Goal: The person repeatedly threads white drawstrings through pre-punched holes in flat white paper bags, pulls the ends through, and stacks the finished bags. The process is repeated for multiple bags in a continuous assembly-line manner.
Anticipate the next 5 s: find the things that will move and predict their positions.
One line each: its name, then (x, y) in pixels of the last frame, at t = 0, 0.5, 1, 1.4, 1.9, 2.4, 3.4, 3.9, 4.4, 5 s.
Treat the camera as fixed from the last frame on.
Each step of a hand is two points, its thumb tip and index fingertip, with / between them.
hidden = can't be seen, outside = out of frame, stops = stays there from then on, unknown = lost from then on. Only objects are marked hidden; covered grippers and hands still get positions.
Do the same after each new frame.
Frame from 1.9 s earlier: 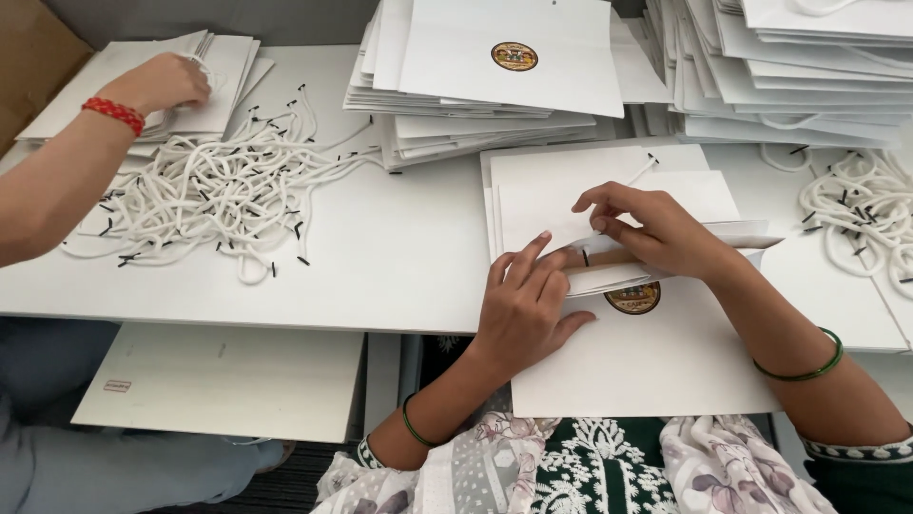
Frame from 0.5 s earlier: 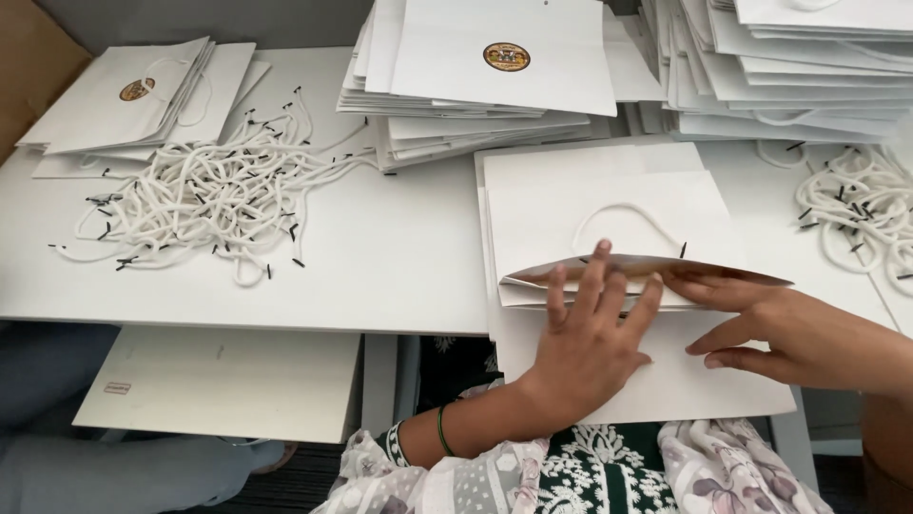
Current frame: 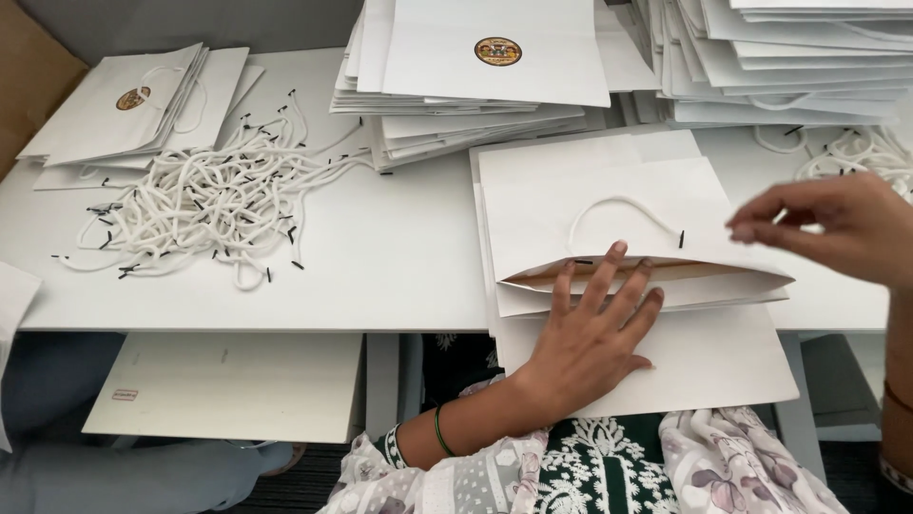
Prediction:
white paper bag with round logo: (638, 297) (639, 298) (640, 296) (640, 297) (640, 298) (636, 297) (639, 295) (639, 294) (634, 279) (632, 282)
white drawstring with black tips: (616, 200) (620, 205) (620, 203) (609, 228) (615, 232) (622, 234) (637, 240) (657, 252) (674, 239) (670, 198)
left hand: (650, 368)/(656, 297) (650, 368)/(657, 296) (649, 367)/(656, 293) (650, 366)/(657, 292) (650, 366)/(656, 292) (650, 366)/(654, 289) (651, 367)/(655, 289) (652, 365)/(655, 288) (632, 347)/(641, 275) (613, 326)/(585, 212)
right hand: (745, 242)/(738, 235) (673, 247)/(692, 245) (705, 235)/(695, 227) (720, 248)/(697, 242) (713, 261)/(696, 245) (719, 273)/(710, 251) (710, 287)/(705, 275) (700, 262)/(702, 252) (741, 211)/(748, 220) (672, 258)/(677, 211)

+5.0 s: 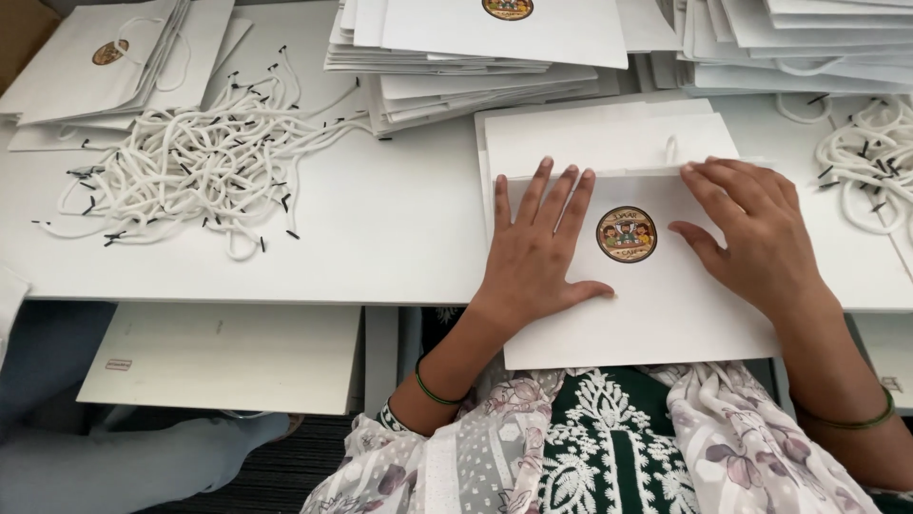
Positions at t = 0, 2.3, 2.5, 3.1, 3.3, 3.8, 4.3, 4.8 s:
white paper bag with round logo: (633, 250) (648, 252) (651, 252) (644, 256) (646, 255) (648, 254) (648, 261) (647, 262)
white drawstring with black tips: hidden (721, 219) (615, 346) (609, 338) (611, 339) (610, 333) (619, 337) (620, 333)
left hand: (612, 295)/(589, 175) (590, 238)/(569, 190) (589, 239)/(570, 189) (588, 240)/(573, 190) (586, 241)/(574, 196) (589, 242)/(579, 194) (572, 184)/(586, 183) (572, 209)/(595, 204)
right hand: (676, 226)/(685, 175) (826, 174)/(824, 166) (676, 210)/(671, 194) (597, 210)/(593, 203) (595, 211)/(597, 204) (591, 213)/(608, 202) (591, 227)/(607, 212) (586, 231)/(606, 217)

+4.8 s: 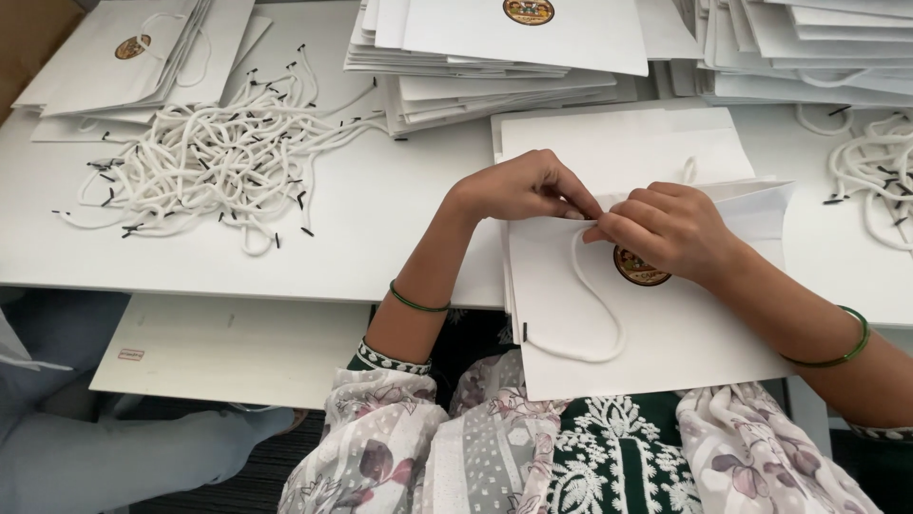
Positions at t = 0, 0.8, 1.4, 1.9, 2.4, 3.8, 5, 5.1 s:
white drawstring with black tips: (619, 343) (608, 332) (614, 308) (719, 242) (691, 276) (666, 287) (677, 301) (696, 291)
left hand: (576, 218)/(599, 213) (586, 174)/(582, 189) (589, 203)/(586, 203) (590, 215)/(599, 210) (592, 217)/(598, 214) (595, 227)/(602, 219) stops
right hand: (590, 240)/(610, 226) (610, 230)/(586, 233) (666, 282)/(664, 277) (880, 259)/(864, 268) (886, 219)/(879, 218) (704, 218)/(719, 217) (716, 240)/(724, 239) (749, 230)/(752, 239)

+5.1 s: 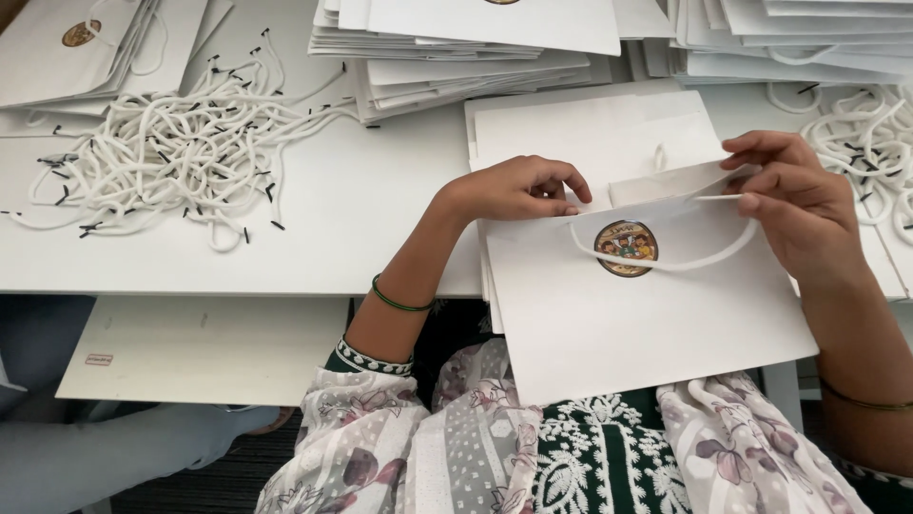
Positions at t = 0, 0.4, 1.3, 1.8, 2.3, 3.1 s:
white paper bag with round logo: (638, 263) (643, 261) (679, 266) (758, 113) outside outside
white drawstring with black tips: (659, 157) (659, 157) (717, 157) hidden hidden hidden
white drawstring with black tips: (676, 267) (700, 200) (677, 308) (763, 167) hidden hidden
white paper bag with round logo: hidden hidden hidden (578, 216) (578, 216) (571, 196)
left hand: (577, 212)/(584, 203) (579, 217)/(570, 211) (591, 241)/(593, 234) (536, 94)/(537, 61) (526, 76)/(535, 79) (566, 127)/(537, 99)
right hand: (727, 204)/(730, 213) (785, 165)/(779, 173) (724, 83)/(711, 89) (850, 12)/(844, 14) outside outside

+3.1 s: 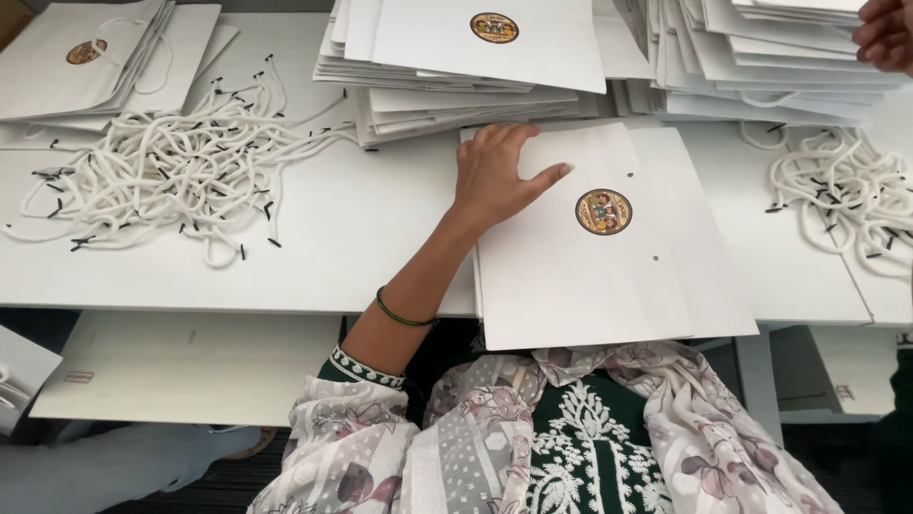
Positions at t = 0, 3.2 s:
white paper bag with round logo: (579, 234) (653, 303)
left hand: (566, 162)/(537, 135) (579, 270)/(555, 209)
right hand: outside/(873, 21) (899, 175)/(906, 155)

